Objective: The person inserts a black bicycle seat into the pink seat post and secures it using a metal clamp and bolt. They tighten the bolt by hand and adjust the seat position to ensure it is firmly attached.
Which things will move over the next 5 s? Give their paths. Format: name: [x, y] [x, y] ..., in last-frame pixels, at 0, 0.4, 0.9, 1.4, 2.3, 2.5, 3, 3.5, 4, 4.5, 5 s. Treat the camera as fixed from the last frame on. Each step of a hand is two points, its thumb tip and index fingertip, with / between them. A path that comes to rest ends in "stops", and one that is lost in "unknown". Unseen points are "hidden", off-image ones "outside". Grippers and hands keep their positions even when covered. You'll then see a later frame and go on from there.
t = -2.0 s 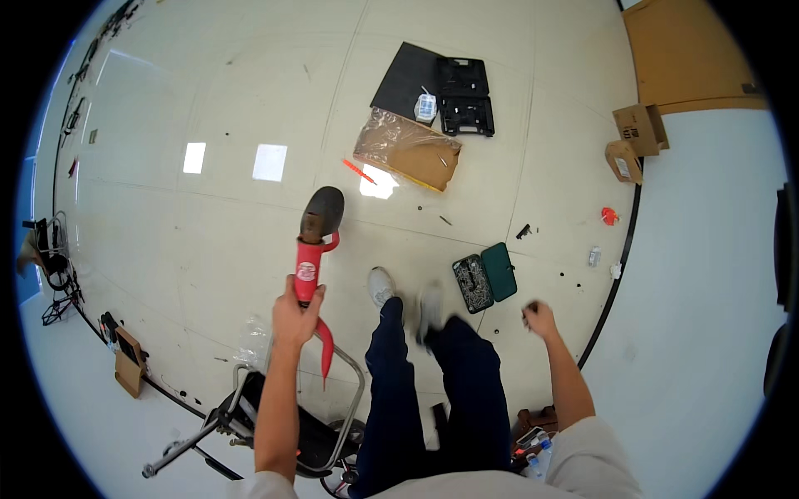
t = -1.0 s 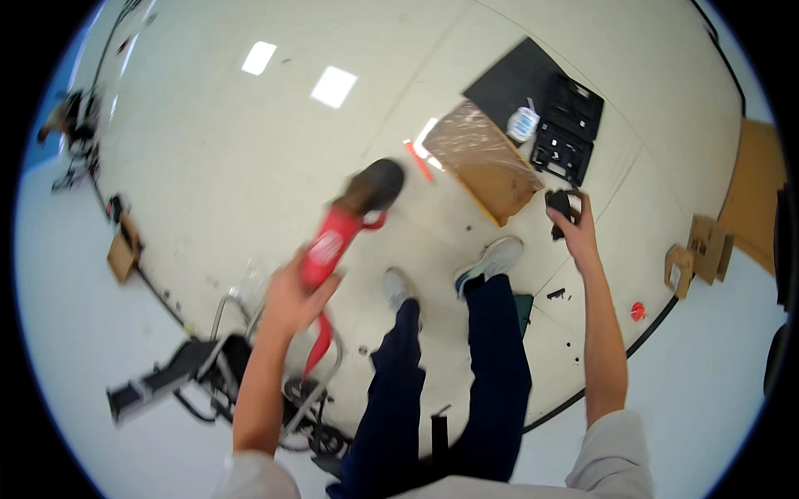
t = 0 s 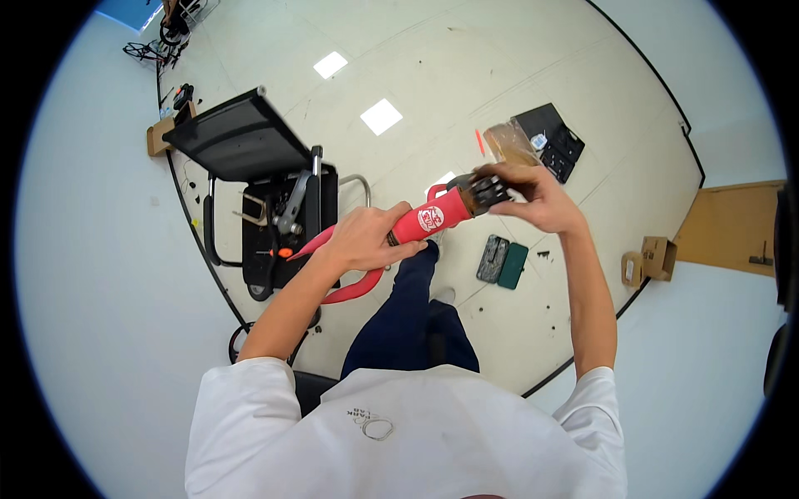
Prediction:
pink bicycle frame with black seat: [422, 222] [383, 297] [362, 325] [368, 324] [340, 327] [342, 313] [339, 318] [352, 335] stops
black metal stem clamp: [488, 191] [431, 282] [394, 333] [395, 311] [409, 273] [396, 260] [408, 273] [382, 338] stops
black spacer ring: hidden hidden [387, 266] [387, 266] [387, 266] [389, 264] [395, 279] [360, 336] stops
left hand: [424, 246]/[405, 219] [381, 320]/[371, 291] [358, 342]/[355, 317] [365, 337]/[360, 320] [330, 340]/[330, 326] [318, 337]/[316, 320] [334, 333]/[330, 320] [347, 346]/[344, 332] stops
right hand: [493, 209]/[478, 167] [419, 285]/[436, 252] [377, 332]/[391, 312] [383, 318]/[392, 306] [401, 278]/[411, 276] [393, 268]/[400, 264] [401, 278]/[407, 275] [375, 339]/[379, 333] [370, 338]/[377, 329] stops

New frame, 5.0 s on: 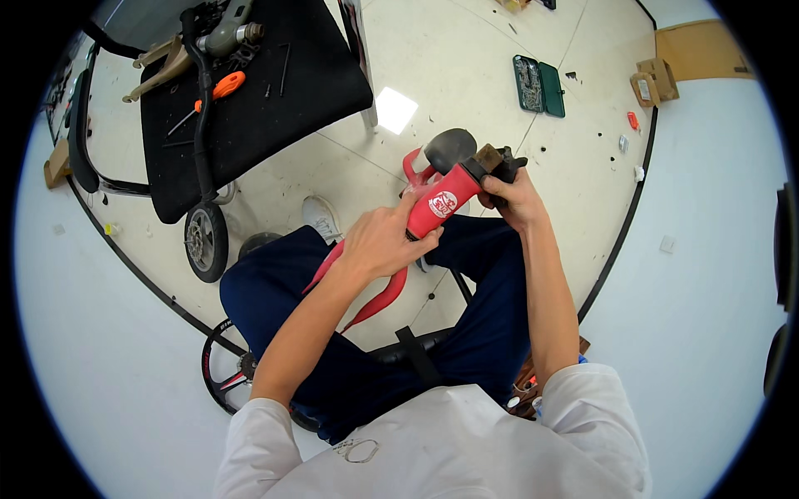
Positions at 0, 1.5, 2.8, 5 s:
pink bicycle frame with black seat: [437, 206] [439, 207] [397, 224] [423, 178]
black metal stem clamp: [503, 171] [498, 161] [439, 192] [411, 208]
left hand: [438, 234]/[412, 210] [435, 234]/[410, 209] [402, 242]/[391, 218] [414, 227]/[407, 209]
right hand: [478, 179]/[480, 170] [495, 193]/[475, 160] [448, 211]/[431, 179] [425, 220]/[406, 200]

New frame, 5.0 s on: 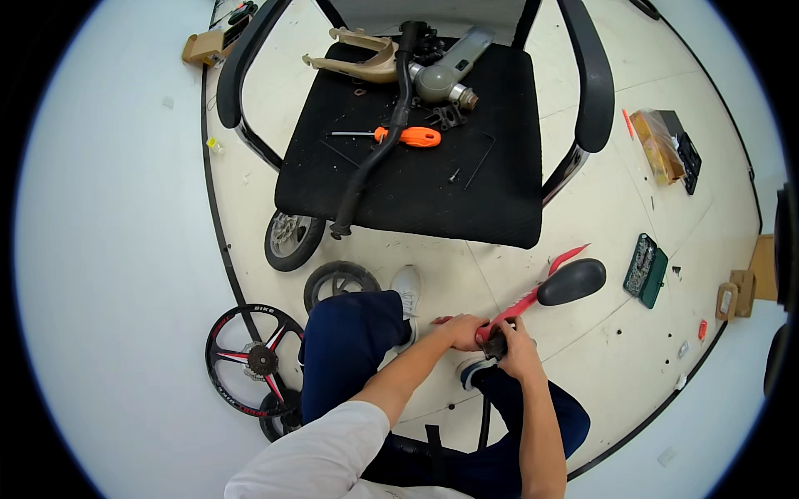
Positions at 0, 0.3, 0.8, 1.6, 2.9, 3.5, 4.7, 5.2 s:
black handlebar: [397, 127] [397, 127] [400, 119] [398, 119] [413, 148] stops
small metal bolt: hidden hidden hidden hidden hidden [521, 340] [514, 328] [513, 326]
left hand: [482, 347]/[485, 328] [478, 341]/[478, 322] [384, 199]/[372, 183] [367, 188]/[349, 179] [397, 145]/[383, 136] [521, 332]/[514, 329] [504, 319]/[501, 319] [507, 332]/[509, 322]
right hand: [499, 353]/[495, 328] [513, 352]/[516, 314] [552, 351]/[561, 333] [557, 349]/[561, 338] [485, 205]/[496, 181] [524, 350]/[526, 334] [513, 332]/[516, 326] [519, 333]/[517, 328]

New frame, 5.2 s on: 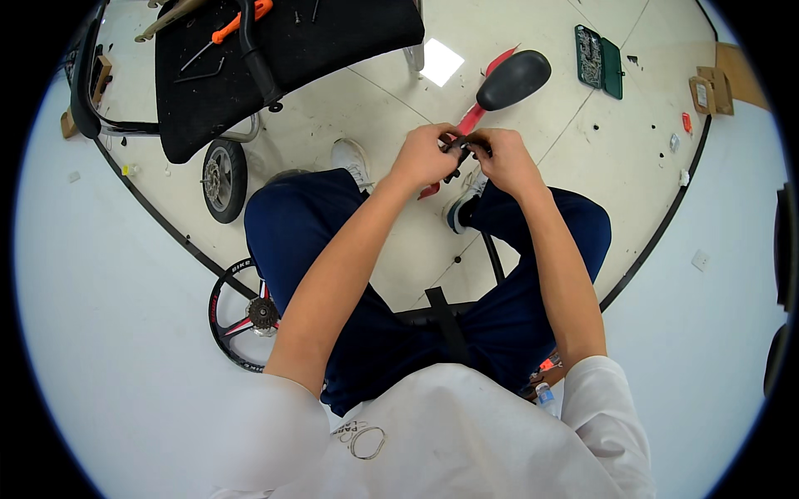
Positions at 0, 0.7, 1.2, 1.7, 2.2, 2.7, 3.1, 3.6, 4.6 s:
thin black hex key: [315, 10] [315, 10] [315, 10] [315, 10] [324, 0] outside outside [508, 101] [376, 25]
left hand: [460, 150]/[459, 139] [462, 156]/[459, 139] [453, 151]/[454, 137] [462, 152]/[460, 141] [474, 160]/[471, 143] [482, 152]/[478, 150] [479, 151]/[481, 148] [475, 152]/[471, 141] [475, 156]/[470, 154]
right hand: [474, 145]/[470, 141] [470, 144]/[473, 139] [465, 142]/[475, 141] [472, 142]/[482, 141] [507, 63]/[517, 93] [485, 90]/[491, 110] outside [501, 113]/[498, 114] [386, 29]/[397, 23]

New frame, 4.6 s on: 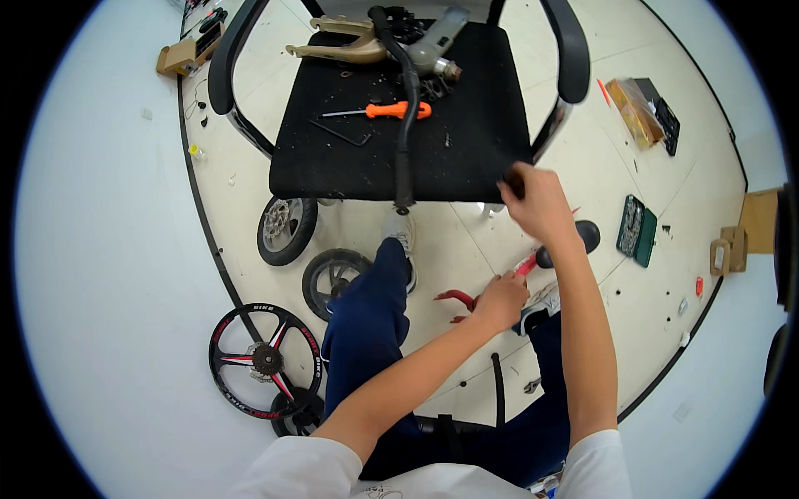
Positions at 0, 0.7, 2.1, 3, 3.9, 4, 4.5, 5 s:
pink bicycle frame with black seat: [526, 266] [507, 279] [535, 276] [537, 277] [546, 279] [545, 278] [543, 279] [548, 272]
thick black hex key: [341, 135] [341, 135] [552, 299] [548, 298] [563, 301] stops
left hand: [522, 304]/[518, 301] [536, 302]/[538, 298] [525, 300]/[524, 293] [529, 299]/[529, 291] [532, 296]/[536, 291] [530, 296]/[537, 293] [537, 298]/[543, 289] [538, 295]/[546, 294]
right hand: [506, 185]/[514, 182] [393, 136]/[400, 126] [574, 299]/[572, 295] [557, 287]/[561, 289] [565, 295]/[569, 288] [562, 301]/[565, 291] [562, 296]/[564, 291] [571, 294]/[571, 282]

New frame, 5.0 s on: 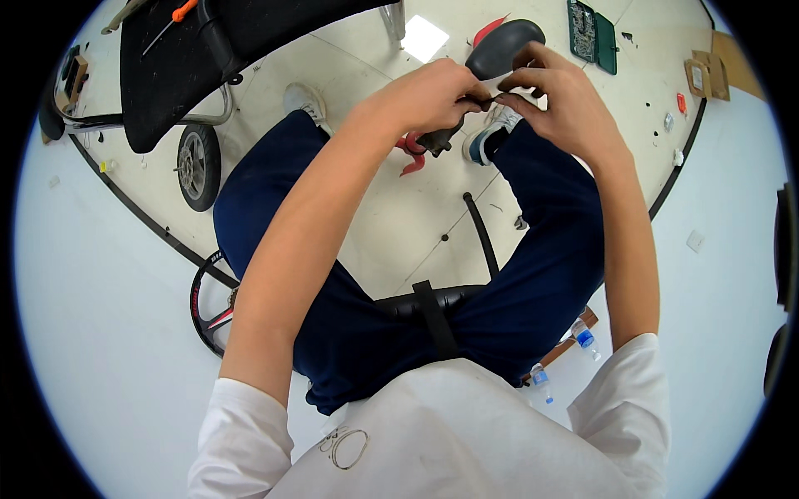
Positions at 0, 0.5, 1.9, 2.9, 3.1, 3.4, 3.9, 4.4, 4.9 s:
right hand: [511, 90]/[506, 75] [509, 98]/[506, 79] [492, 98]/[496, 107] [511, 100]/[507, 85] [521, 109]/[506, 89] [523, 117]/[494, 95] [487, 112]/[476, 93] [515, 95]/[502, 81] [510, 102]/[502, 82]

